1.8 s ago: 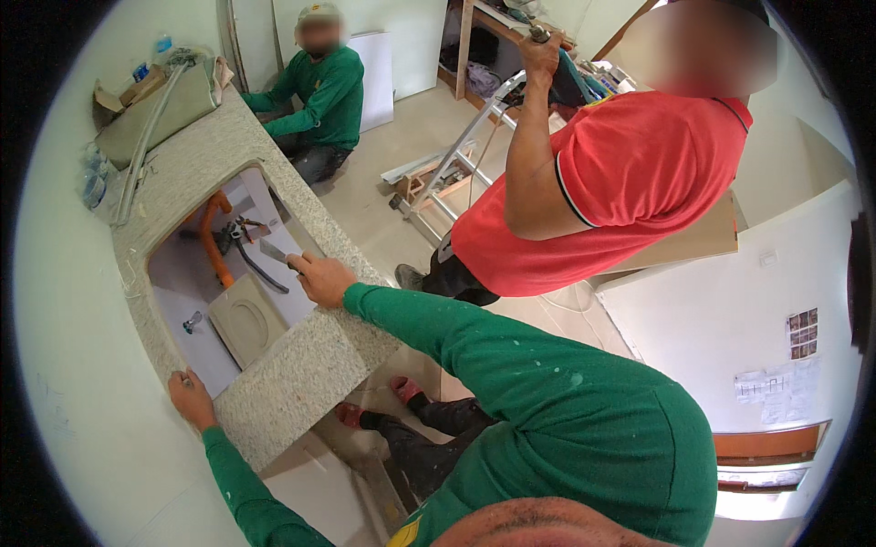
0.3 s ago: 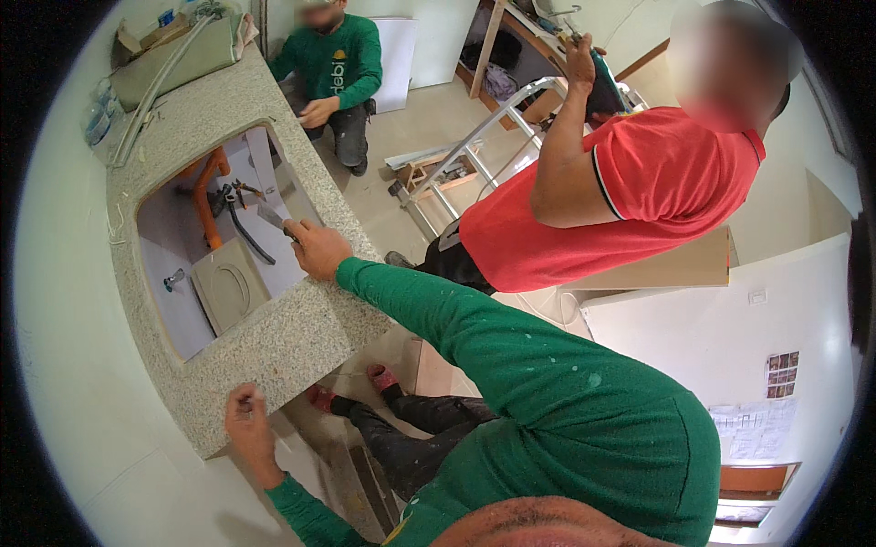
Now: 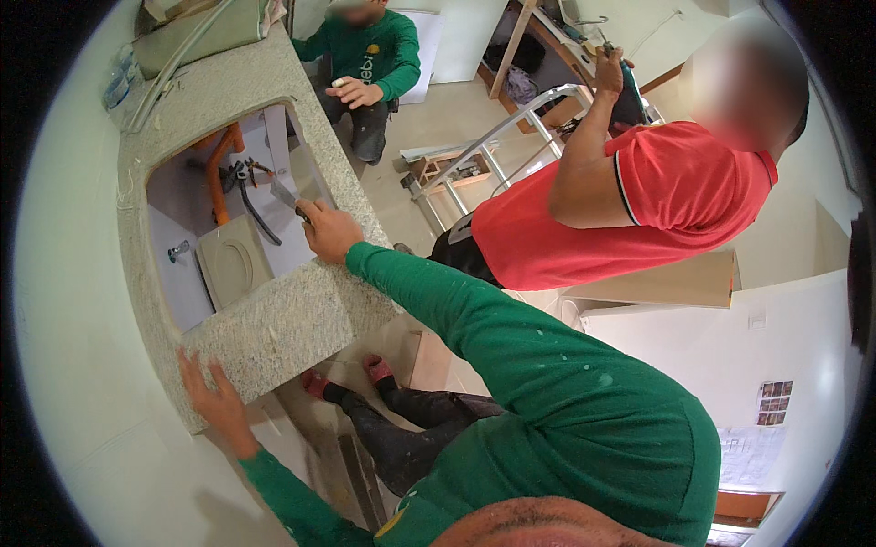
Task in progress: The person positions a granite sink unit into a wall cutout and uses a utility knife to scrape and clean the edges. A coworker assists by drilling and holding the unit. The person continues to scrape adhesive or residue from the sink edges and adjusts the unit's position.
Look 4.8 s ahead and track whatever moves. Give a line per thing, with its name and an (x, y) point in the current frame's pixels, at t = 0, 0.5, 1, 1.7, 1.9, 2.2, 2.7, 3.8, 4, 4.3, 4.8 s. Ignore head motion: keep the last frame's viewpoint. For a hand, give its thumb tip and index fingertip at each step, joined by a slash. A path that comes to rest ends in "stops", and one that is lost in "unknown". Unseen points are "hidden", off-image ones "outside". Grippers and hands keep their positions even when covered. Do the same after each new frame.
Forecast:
putty knife with black and yellow handle: (294, 204) (296, 205) (297, 198) (293, 204) (291, 205) (292, 206) (284, 211) (178, 274) (180, 278) (179, 284) (182, 275)
left hand: (211, 360)/(195, 353) (215, 343)/(186, 341) (176, 322)/(149, 331) (212, 404)/(198, 421) (210, 411)/(195, 420) (186, 360)/(173, 356) (158, 305)/(140, 292) stops
right hand: (308, 227)/(300, 204) (308, 221)/(300, 197) (307, 214)/(301, 190) (305, 218)/(298, 196) (305, 219)/(298, 198) (302, 219)/(296, 198) (297, 228)/(294, 204) (185, 279)/(182, 269) (188, 285)/(185, 274) (188, 290)/(184, 278) (187, 278)/(182, 267)

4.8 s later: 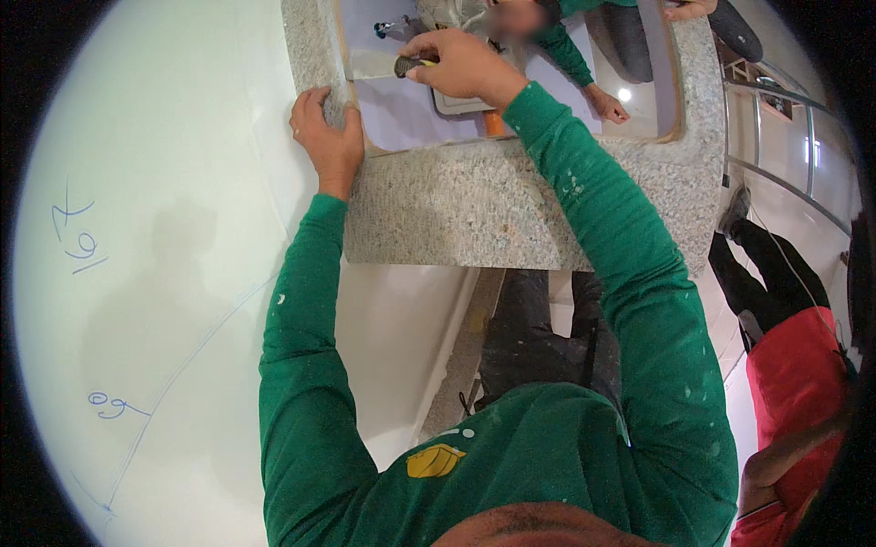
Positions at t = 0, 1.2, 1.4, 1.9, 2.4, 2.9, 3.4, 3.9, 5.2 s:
putty knife with black and yellow handle: (398, 67) (403, 68) (405, 65) (404, 64) (400, 66) (398, 66) (391, 80) (514, 124) (646, 246)
left hand: (350, 107)/(328, 88) (475, 168)/(470, 141) (482, 167)/(475, 145) (478, 154)/(476, 144) (476, 154)/(475, 145) (474, 151)/(476, 142) (487, 166)/(489, 138) (505, 148)/(498, 128) (496, 171)/(478, 126)
right hand: (406, 74)/(400, 55) (420, 81)/(412, 57) (422, 78)/(412, 55) (420, 79)/(411, 55) (416, 83)/(410, 59) (417, 82)/(410, 59) (405, 103)/(405, 78) (510, 175)/(532, 131) (636, 273)/(663, 257)

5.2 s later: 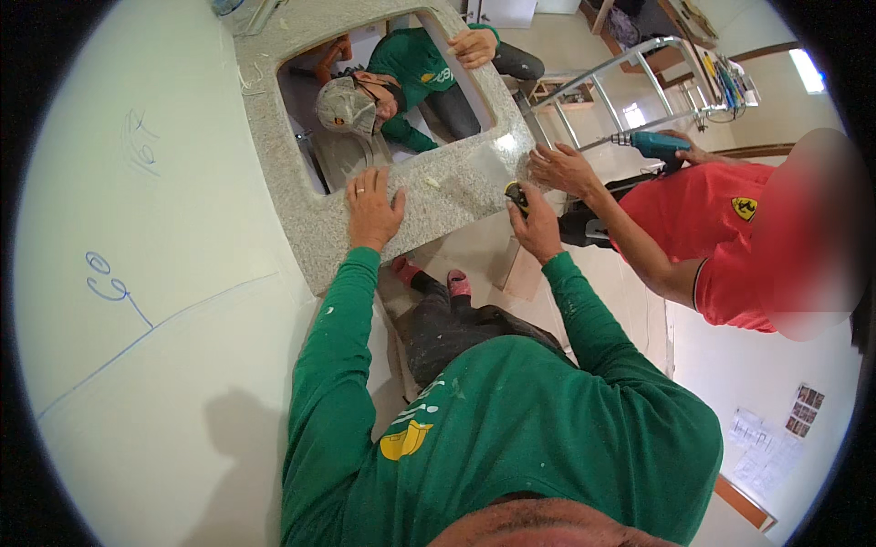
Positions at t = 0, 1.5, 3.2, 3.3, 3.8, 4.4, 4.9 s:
putty knife with black and yellow handle: (508, 186) (478, 175) stops
right hand: (512, 205)/(521, 186) (482, 188)/(487, 172) stops

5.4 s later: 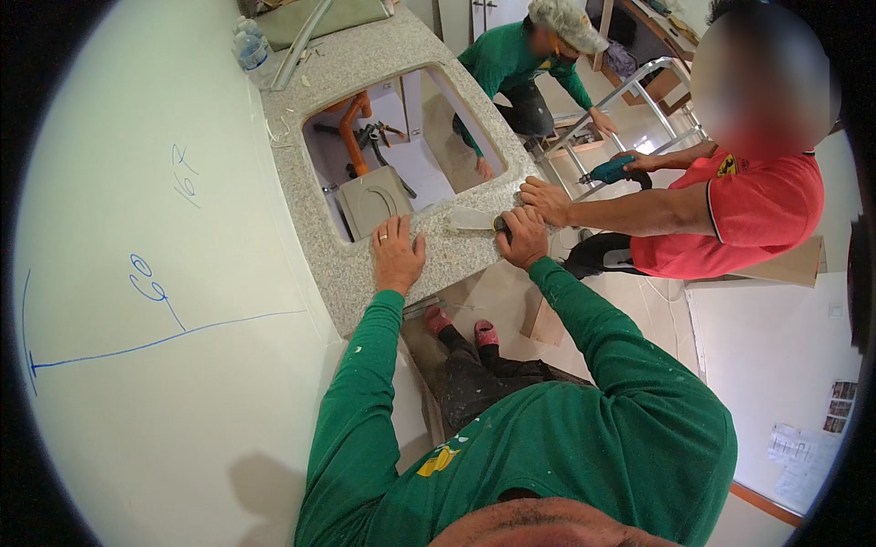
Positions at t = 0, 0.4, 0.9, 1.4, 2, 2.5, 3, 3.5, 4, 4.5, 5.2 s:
putty knife with black and yellow handle: (494, 223) (493, 222) (494, 223) (494, 222) (494, 222) (495, 223) (494, 223) (495, 222) (499, 235) (539, 241) (539, 244)
left hand: (421, 235)/(405, 216) (420, 235)/(405, 216) (420, 235)/(405, 216) (419, 234)/(404, 214) (420, 234)/(404, 214) (421, 234)/(405, 215) (420, 234)/(404, 216) (421, 234)/(406, 215) (420, 234)/(405, 215) (418, 236)/(402, 217) (422, 319)/(425, 320)
right hand: (501, 233)/(504, 217) (502, 233)/(505, 218) (502, 234)/(503, 218) (501, 234)/(503, 218) (501, 234)/(504, 218) (502, 234)/(505, 219) (500, 234)/(504, 218) (501, 233)/(504, 218) (506, 248)/(510, 236) (540, 250)/(542, 245) (553, 258)/(554, 252)

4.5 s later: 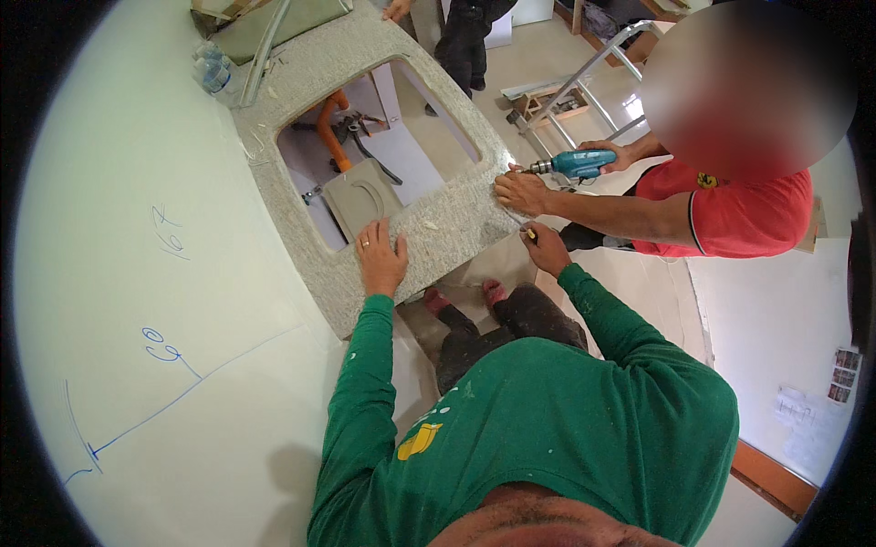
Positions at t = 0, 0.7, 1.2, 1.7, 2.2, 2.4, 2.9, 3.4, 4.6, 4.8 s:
putty knife with black and yellow handle: (523, 226) (524, 227) (539, 230) (538, 235) (531, 234) (543, 228) (544, 224) (540, 225) (530, 210) (531, 210)
left hand: (402, 235)/(385, 218) (415, 312)/(418, 311) (402, 286)/(419, 285) (396, 279)/(414, 275) (395, 280)/(411, 272) (396, 276)/(409, 271) (360, 324)/(362, 321) (347, 344)/(350, 341) (334, 341)/(344, 336) (336, 339)/(346, 336)
right hand: (523, 235)/(526, 229) (538, 240)/(539, 234) (536, 240)/(535, 228) (536, 244)/(535, 229) (534, 245)/(530, 233) (541, 236)/(542, 221) (550, 237)/(549, 215) (544, 238)/(542, 220) (530, 220)/(532, 201) (531, 220)/(534, 203)

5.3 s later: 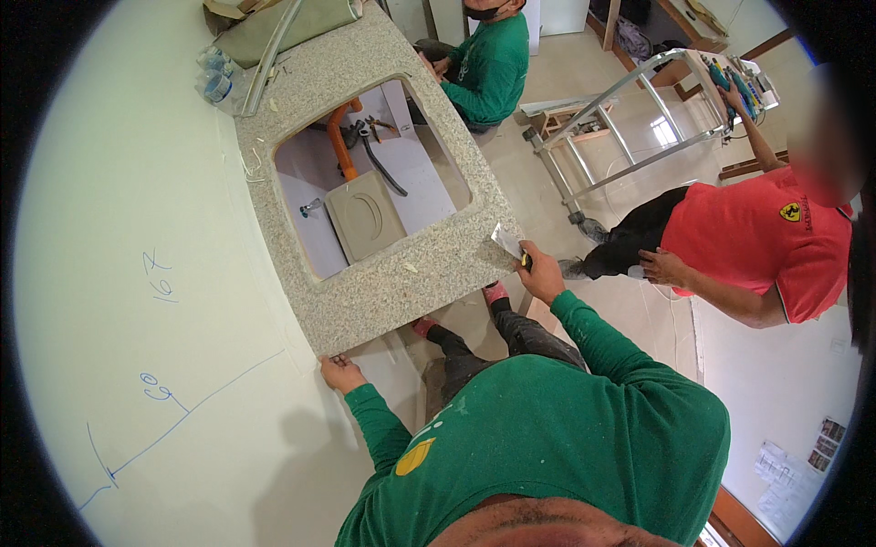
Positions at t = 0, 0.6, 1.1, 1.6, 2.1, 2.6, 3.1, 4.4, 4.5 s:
putty knife with black and yellow handle: (519, 254) (546, 253) (529, 248) (536, 237) (477, 120) (466, 101) (461, 104) (390, 118) (390, 118)
left hand: (319, 357)/(327, 355) (346, 334)/(340, 337) (452, 227)/(430, 222) (462, 221)/(442, 217) (485, 186)/(483, 189) (484, 187)/(482, 191) (480, 185)/(475, 185) (394, 114)/(394, 120) (393, 113)/(393, 119)
right hand: (517, 265)/(522, 245) (532, 251)/(538, 248) (515, 251)/(526, 260) (524, 244)/(539, 243) (464, 98)/(461, 102) (452, 87)/(444, 89) (451, 88)/(441, 90) (441, 93)/(445, 87) (441, 94)/(445, 87)

